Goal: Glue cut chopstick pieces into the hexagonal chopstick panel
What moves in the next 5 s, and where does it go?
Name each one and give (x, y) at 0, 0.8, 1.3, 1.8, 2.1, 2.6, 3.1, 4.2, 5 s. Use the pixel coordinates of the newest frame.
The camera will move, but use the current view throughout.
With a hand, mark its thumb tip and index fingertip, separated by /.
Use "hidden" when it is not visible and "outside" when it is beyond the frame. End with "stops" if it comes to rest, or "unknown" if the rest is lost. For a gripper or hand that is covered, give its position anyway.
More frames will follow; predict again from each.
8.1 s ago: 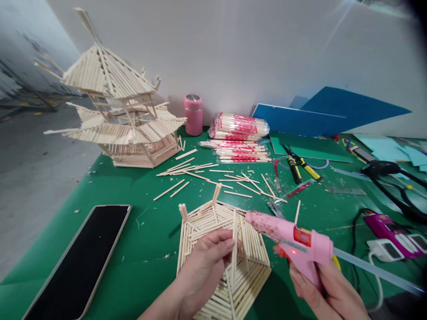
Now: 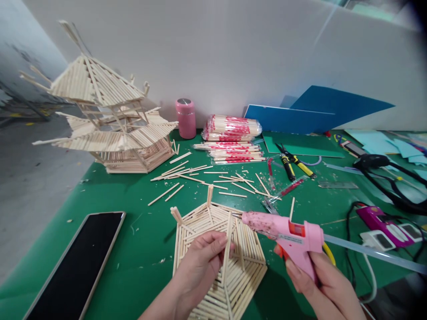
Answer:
pink hot glue gun: (292, 236) (293, 236) (296, 231) (305, 205) stops
bundle of cut chopstick pieces: (228, 244) (227, 244) (227, 243) (220, 237) (221, 236) (222, 233) (226, 231) (227, 231) (232, 238)
single cut chopstick piece: (241, 247) (241, 247) (241, 247) (241, 247) (241, 247) (242, 236) (233, 230) (229, 231) hidden
left hand: (230, 240)/(226, 242) (229, 240)/(225, 242) (228, 240)/(224, 242) (220, 231)/(218, 231) (221, 229)/(219, 230) (222, 224)/(222, 224) (227, 223)/(224, 223) (227, 225)/(225, 224) (231, 233)/(230, 233)
right hand: (289, 268)/(282, 255) (290, 265)/(280, 244) (294, 262)/(286, 242) (310, 217)/(309, 219) (266, 231)/(265, 236) (245, 232)/(248, 242) (234, 227)/(236, 238) (231, 227)/(234, 238) (232, 218)/(232, 222)

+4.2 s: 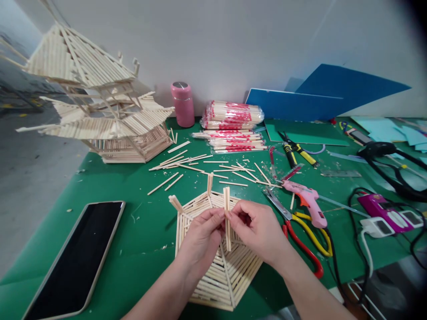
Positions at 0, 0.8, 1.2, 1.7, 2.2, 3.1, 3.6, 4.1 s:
bundle of cut chopstick pieces: (228, 219) (232, 226) (234, 228) (240, 223) (239, 223) (248, 221) (250, 226) (249, 227)
left hand: (227, 213)/(225, 212) (231, 220)/(230, 220) (233, 221)/(231, 222) (236, 224)/(243, 233) (243, 228)/(246, 235) (258, 253)/(253, 256) (259, 268)/(263, 242) (257, 268)/(263, 244)
right hand: (231, 215)/(234, 225) (232, 206)/(232, 210) (233, 210)/(235, 218) (238, 198)/(240, 206) (238, 198)/(240, 206) (245, 199)/(244, 210) (245, 205)/(245, 217) (243, 205)/(244, 216)

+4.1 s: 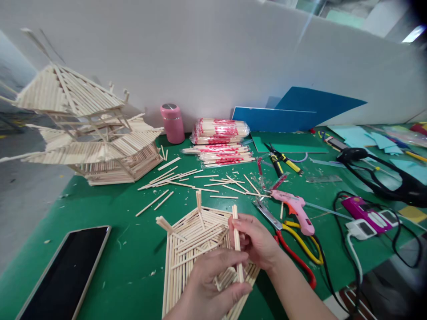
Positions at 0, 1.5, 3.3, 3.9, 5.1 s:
bundle of cut chopstick pieces: (238, 243) (223, 242) (228, 236) (258, 250) (268, 272)
left hand: (247, 286)/(252, 260) (226, 246)/(231, 255) (242, 248)/(244, 259) (250, 263)/(259, 278) (277, 289)/(271, 298)
right hand: (232, 221)/(233, 232) (254, 237)/(249, 222) (342, 235)/(361, 218) (262, 256)/(258, 265) (269, 271)/(259, 276)

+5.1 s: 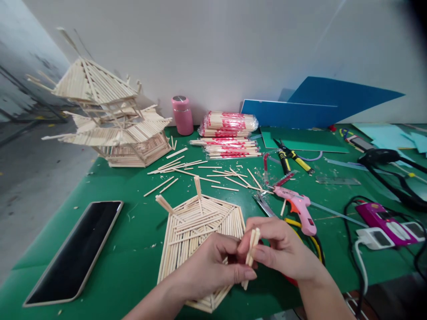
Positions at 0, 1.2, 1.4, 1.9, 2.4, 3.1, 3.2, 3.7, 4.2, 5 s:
bundle of cut chopstick pieces: (251, 257) (190, 250) (166, 249) (148, 255) (153, 254) (170, 255) (187, 254) (218, 227) (232, 221) (231, 219)
left hand: (258, 274)/(251, 281) (201, 247)/(205, 245) (176, 257)/(178, 254) (161, 264)/(163, 257) (167, 264)/(169, 259) (177, 263)/(178, 269) (188, 260)/(190, 268) (212, 238)/(217, 248) (200, 208)/(201, 202) (201, 186)/(203, 189)
right hand: (250, 254)/(240, 259) (250, 252)/(247, 231) (247, 254)/(246, 233) (244, 258)/(243, 238) (244, 267)/(241, 244) (231, 257)/(225, 239) (218, 259)/(210, 242) (215, 237)/(207, 235) (230, 229)/(224, 221) (230, 226)/(224, 218)

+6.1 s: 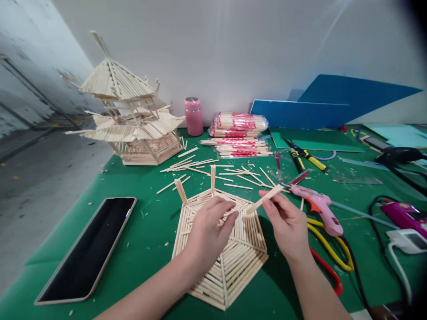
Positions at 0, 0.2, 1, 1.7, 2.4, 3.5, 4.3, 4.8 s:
pink hot glue gun: (318, 202) (318, 202) (318, 202) (318, 202) (318, 202) (318, 202) (318, 199) (334, 195)
bundle of cut chopstick pieces: (264, 199) (259, 195) (244, 190) (245, 190) (243, 187) (268, 211) (230, 182) (265, 245)
left hand: (234, 213)/(238, 207) (251, 210)/(254, 209) (250, 200)/(250, 205) (250, 199)/(248, 204) (250, 198)/(247, 204) (276, 223)/(268, 235) (241, 203)/(238, 214) (257, 241)/(261, 249)
right hand: (265, 203)/(260, 194) (259, 200)/(252, 193) (260, 245)/(251, 226) (257, 246)/(249, 229) (259, 245)/(251, 229) (271, 249)/(266, 237) (327, 215)/(330, 206) (331, 211)/(333, 209)

